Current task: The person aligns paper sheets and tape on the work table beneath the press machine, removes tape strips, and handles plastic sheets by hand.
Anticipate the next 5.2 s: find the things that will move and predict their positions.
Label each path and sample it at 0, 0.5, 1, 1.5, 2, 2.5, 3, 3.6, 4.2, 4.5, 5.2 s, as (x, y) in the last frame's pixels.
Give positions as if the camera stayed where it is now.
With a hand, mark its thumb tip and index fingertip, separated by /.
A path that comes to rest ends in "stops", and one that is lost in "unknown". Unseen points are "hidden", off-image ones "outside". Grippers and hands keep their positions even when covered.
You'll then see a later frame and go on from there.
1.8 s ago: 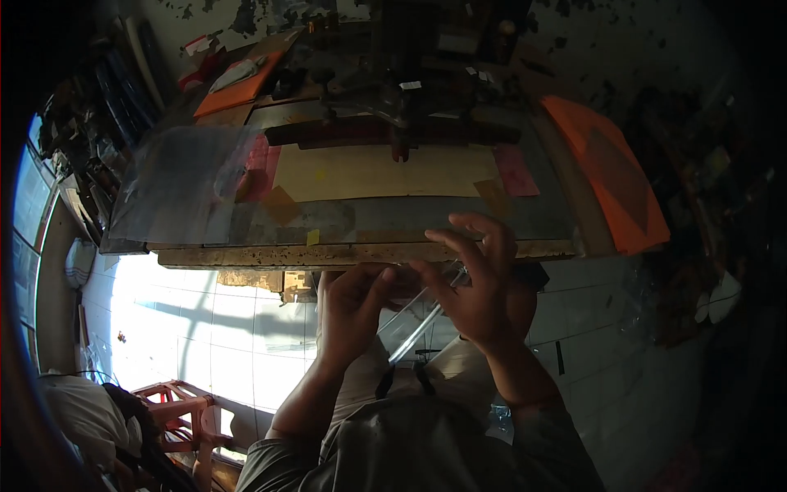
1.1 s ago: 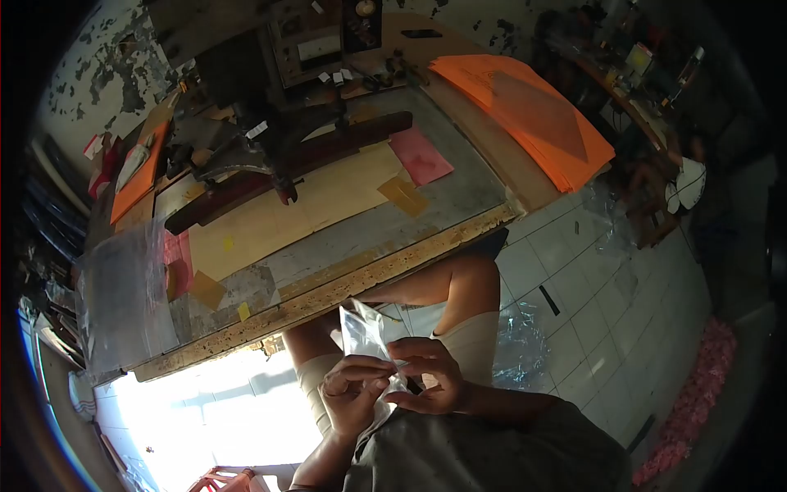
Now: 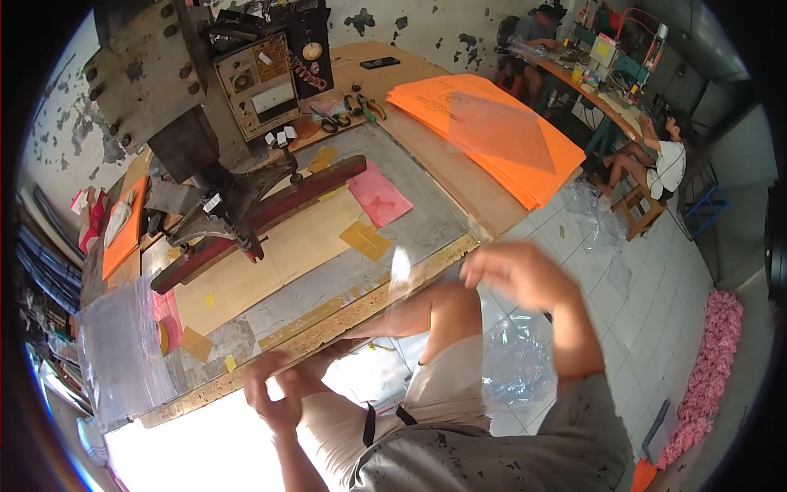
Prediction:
clear plastic sleeve: (424, 273) (480, 123) (483, 122) (495, 131) (513, 75) (495, 122) (497, 129) stops
left hand: (285, 367)/(279, 364) (265, 364)/(257, 352) (267, 365)/(261, 353) (267, 366)/(261, 352) (267, 365)/(261, 352) (269, 368)/(262, 352) (268, 367)/(260, 351) (151, 381)/(130, 372) (147, 361)/(123, 356) (157, 379)/(140, 361) (162, 390)/(159, 380)
right hand: (474, 278)/(470, 276) (480, 125)/(493, 107) (484, 130)/(493, 122) (487, 185)/(490, 156) (556, 75)/(545, 60) (502, 147)/(499, 140) (493, 155)/(498, 143) (438, 208)/(440, 186) (434, 226)/(433, 217) stops

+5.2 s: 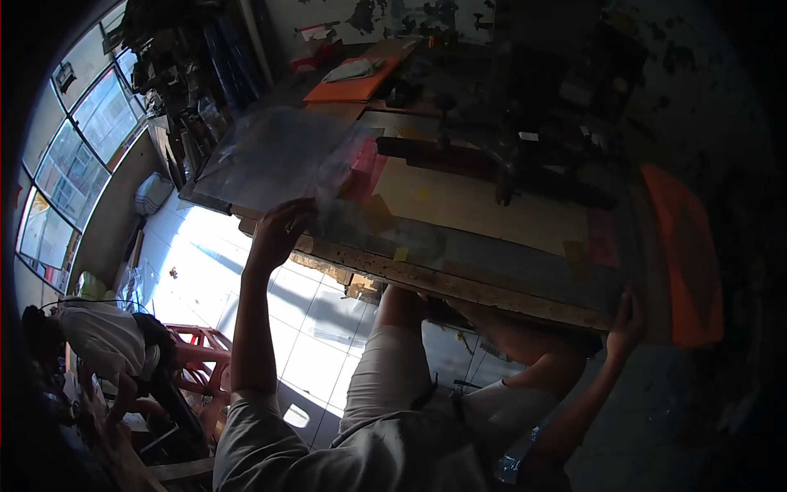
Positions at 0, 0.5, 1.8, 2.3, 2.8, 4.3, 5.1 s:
left hand: (307, 220)/(312, 210) (313, 225)/(314, 211) (318, 225)/(315, 214) (307, 205)/(307, 204) (314, 213)/(317, 208) (321, 228)/(323, 220) (318, 224)/(323, 217)
right hand: (627, 295)/(626, 286) (628, 295)/(626, 287) (477, 322)/(479, 319) (478, 315)/(477, 314) (478, 318)/(481, 307) (570, 318)/(577, 297) (568, 318)/(577, 296)

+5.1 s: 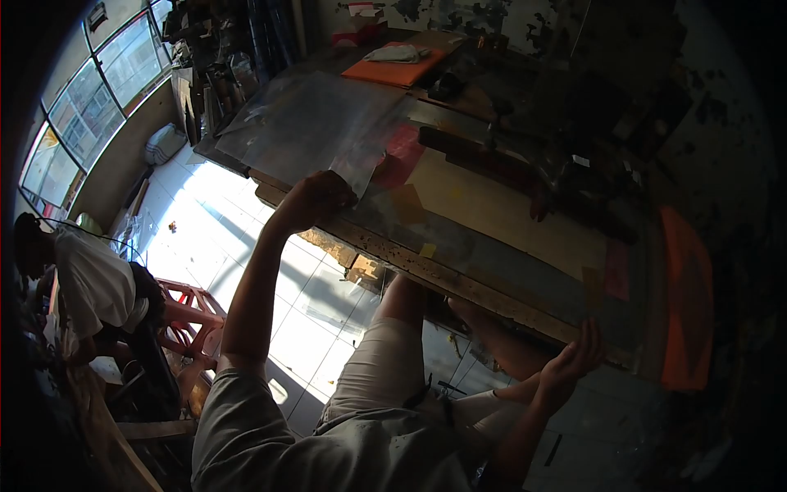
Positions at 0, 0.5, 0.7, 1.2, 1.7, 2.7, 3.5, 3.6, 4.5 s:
left hand: (346, 204)/(351, 197) (272, 145)/(253, 135) (273, 147)/(254, 135) (275, 146)/(258, 132) (275, 151)/(261, 135) (264, 164)/(252, 149) (274, 161)/(254, 145) stops

